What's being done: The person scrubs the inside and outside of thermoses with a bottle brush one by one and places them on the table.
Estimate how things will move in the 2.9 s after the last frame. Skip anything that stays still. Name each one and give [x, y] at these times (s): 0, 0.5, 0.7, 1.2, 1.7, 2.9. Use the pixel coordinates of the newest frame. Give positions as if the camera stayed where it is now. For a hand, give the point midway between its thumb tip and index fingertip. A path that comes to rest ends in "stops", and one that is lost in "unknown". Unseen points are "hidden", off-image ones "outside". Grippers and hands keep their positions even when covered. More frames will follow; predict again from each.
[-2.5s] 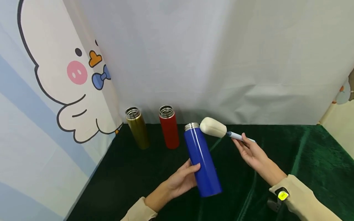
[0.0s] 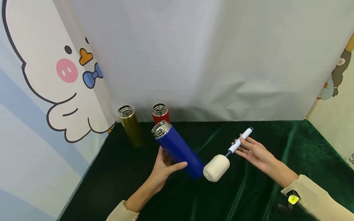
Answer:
blue thermos: [179, 150] [179, 149] [179, 148] [187, 150] [184, 148] hidden
white sponge bottle brush: [226, 157] [224, 155] [226, 154] [222, 163] [224, 169] hidden
right hand: [233, 134] [229, 137] [231, 137] [223, 138] [223, 140] unknown

